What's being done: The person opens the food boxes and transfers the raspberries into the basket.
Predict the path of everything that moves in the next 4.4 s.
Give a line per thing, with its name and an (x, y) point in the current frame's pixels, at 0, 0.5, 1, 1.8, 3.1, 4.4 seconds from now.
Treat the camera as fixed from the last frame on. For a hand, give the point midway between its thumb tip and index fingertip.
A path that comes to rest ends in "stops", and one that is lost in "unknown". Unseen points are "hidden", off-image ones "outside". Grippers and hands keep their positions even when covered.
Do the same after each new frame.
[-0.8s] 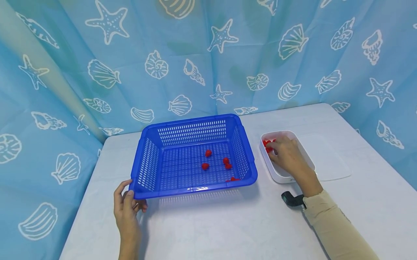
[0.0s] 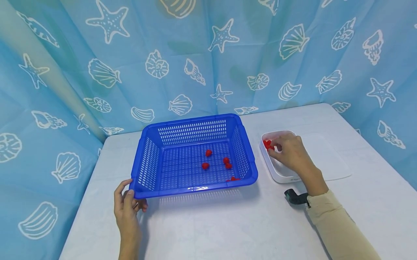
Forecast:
red raspberry: (268, 145) (266, 143) (261, 142) (246, 153) (214, 162) (214, 162)
right hand: (270, 148) (272, 143) (266, 143) (249, 154) (275, 140) (274, 149)

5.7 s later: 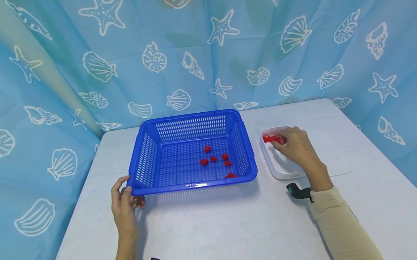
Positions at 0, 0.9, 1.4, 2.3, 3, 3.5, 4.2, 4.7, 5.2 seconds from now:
red raspberry: (269, 139) (266, 136) (263, 137) (257, 140) (249, 146) (245, 149) (234, 162) stops
right hand: (275, 139) (271, 138) (268, 138) (262, 143) (252, 148) (250, 151) (247, 154) (263, 141) (275, 134)

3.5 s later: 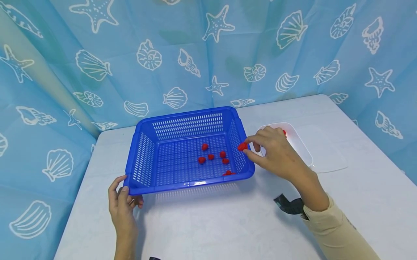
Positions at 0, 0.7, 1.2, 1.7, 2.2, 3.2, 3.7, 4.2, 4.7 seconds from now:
red raspberry: (242, 147) (232, 159) stops
right hand: (247, 149) (244, 151) (259, 139) (272, 131) (278, 132) (277, 137) stops

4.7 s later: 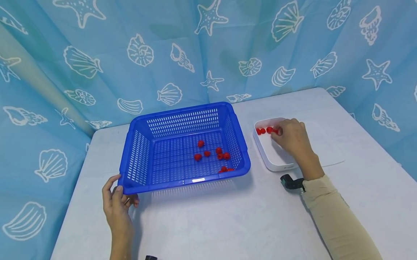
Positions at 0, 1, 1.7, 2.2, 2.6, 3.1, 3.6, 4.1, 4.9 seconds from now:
red raspberry: (275, 131) (266, 127) (258, 128) (252, 132) (243, 138) (237, 144) (225, 162) stops
right hand: (274, 133) (269, 128) (262, 130) (257, 133) (247, 140) (240, 147) (244, 142) (264, 129) (278, 127)

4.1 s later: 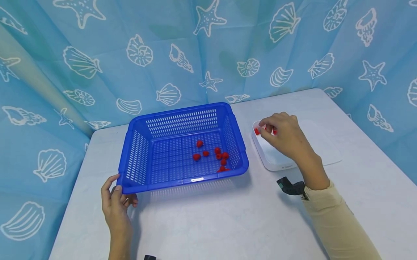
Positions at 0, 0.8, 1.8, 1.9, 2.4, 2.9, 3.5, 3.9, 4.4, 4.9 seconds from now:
red raspberry: hidden hidden (276, 130) (277, 131) (276, 130) (274, 129) (270, 127) (268, 126) (266, 125) (263, 126)
right hand: (262, 129) (276, 127) (278, 131) (278, 131) (277, 131) (275, 129) (272, 128) (270, 127) (268, 126) (265, 127)

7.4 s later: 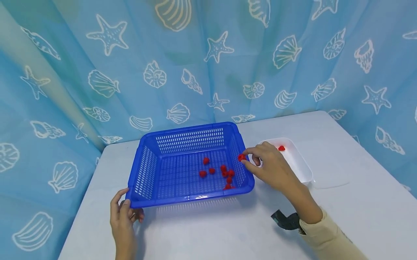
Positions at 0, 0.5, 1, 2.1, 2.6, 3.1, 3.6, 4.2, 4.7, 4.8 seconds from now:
red raspberry: (242, 157) (236, 162) (233, 182) stops
red raspberry: (281, 148) (281, 148) hidden hidden hidden (277, 150) (274, 149) (269, 146) (262, 145) (260, 146)
right hand: (245, 158) (239, 163) (253, 151) (271, 147) (273, 150) (274, 149) (274, 149) (272, 147) (264, 146) (262, 146)

